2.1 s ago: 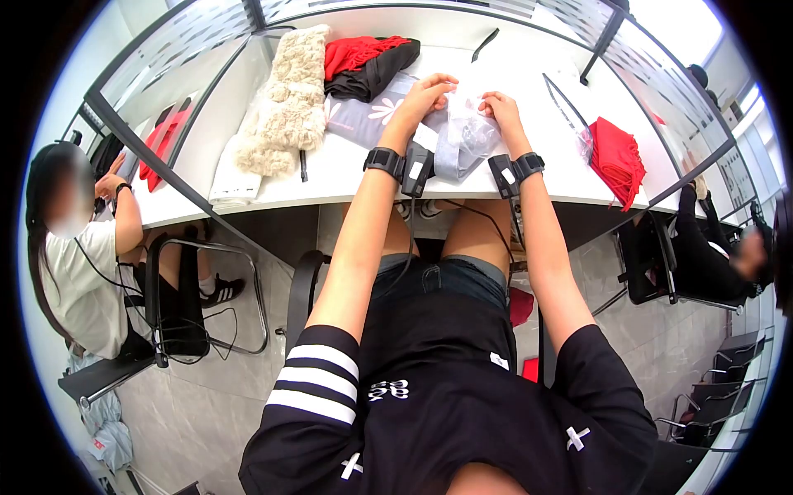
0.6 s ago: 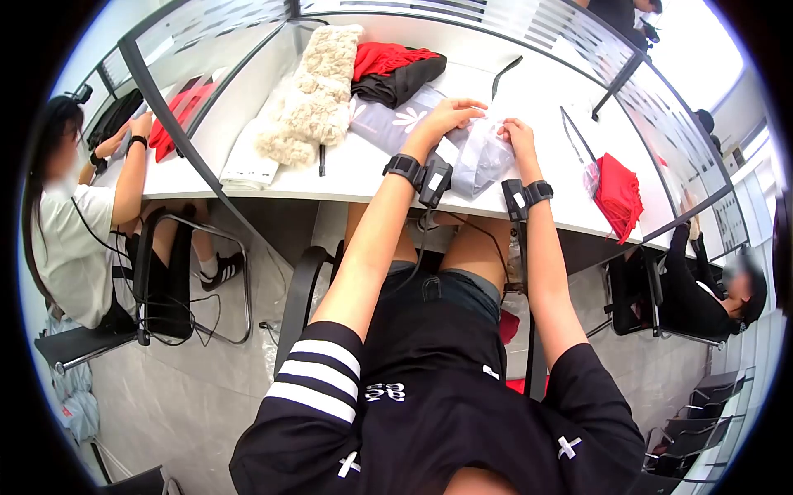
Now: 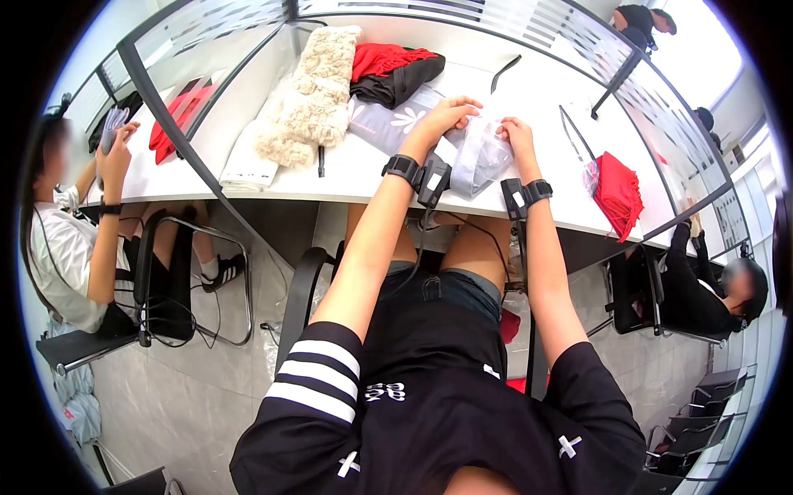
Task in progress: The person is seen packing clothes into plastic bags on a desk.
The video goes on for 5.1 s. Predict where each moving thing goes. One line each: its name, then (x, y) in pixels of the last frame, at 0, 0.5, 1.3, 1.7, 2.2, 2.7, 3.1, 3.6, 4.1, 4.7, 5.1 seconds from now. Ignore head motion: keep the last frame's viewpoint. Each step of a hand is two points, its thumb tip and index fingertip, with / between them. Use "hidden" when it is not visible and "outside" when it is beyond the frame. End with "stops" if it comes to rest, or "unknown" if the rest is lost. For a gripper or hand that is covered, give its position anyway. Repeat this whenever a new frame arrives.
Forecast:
right hand: (505, 121)/(498, 118) (505, 121)/(498, 119) (505, 121)/(498, 118) (505, 122)/(499, 118) (502, 115)/(505, 99) (506, 117)/(510, 107) (510, 121)/(505, 116) (509, 122)/(501, 119) stops

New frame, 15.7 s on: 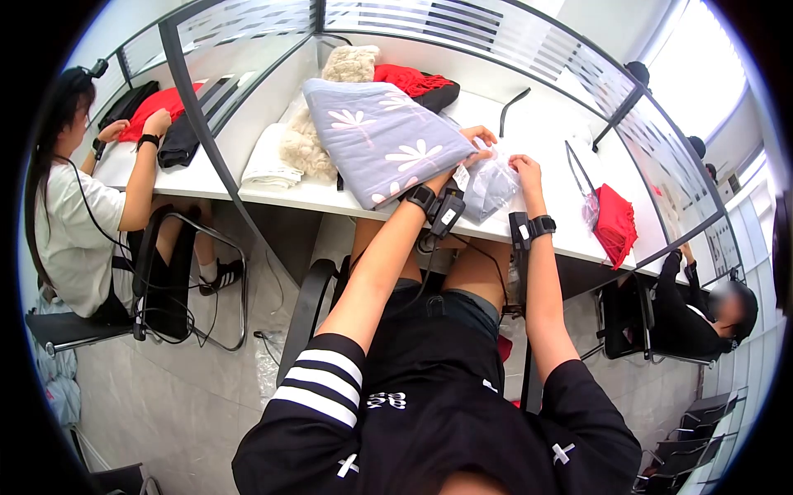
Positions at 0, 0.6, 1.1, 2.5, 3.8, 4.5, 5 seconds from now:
right hand: (516, 157)/(509, 156) (510, 149)/(505, 147) (504, 149)/(520, 127) (507, 154)/(506, 143) (509, 156)/(505, 152) stops

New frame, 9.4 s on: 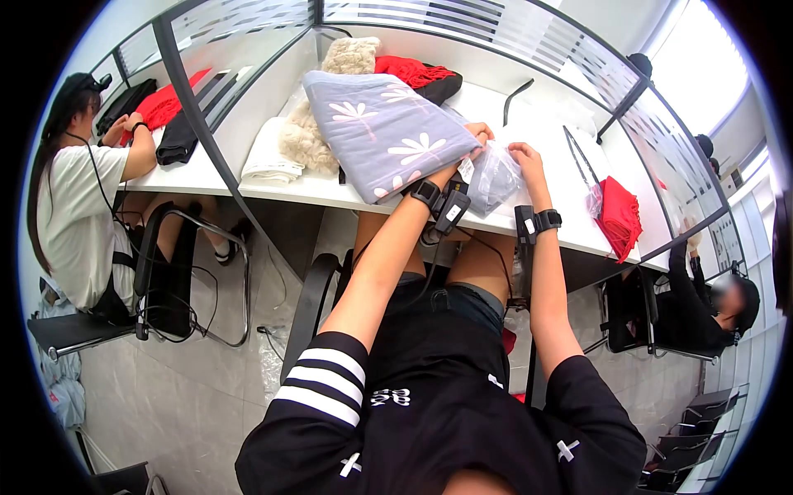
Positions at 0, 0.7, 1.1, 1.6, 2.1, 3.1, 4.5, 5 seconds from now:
left hand: (485, 133)/(490, 138) (486, 141)/(490, 143) (485, 140)/(487, 139) (483, 141)/(484, 137) (476, 135)/(474, 131) (495, 133)/(493, 133) stops

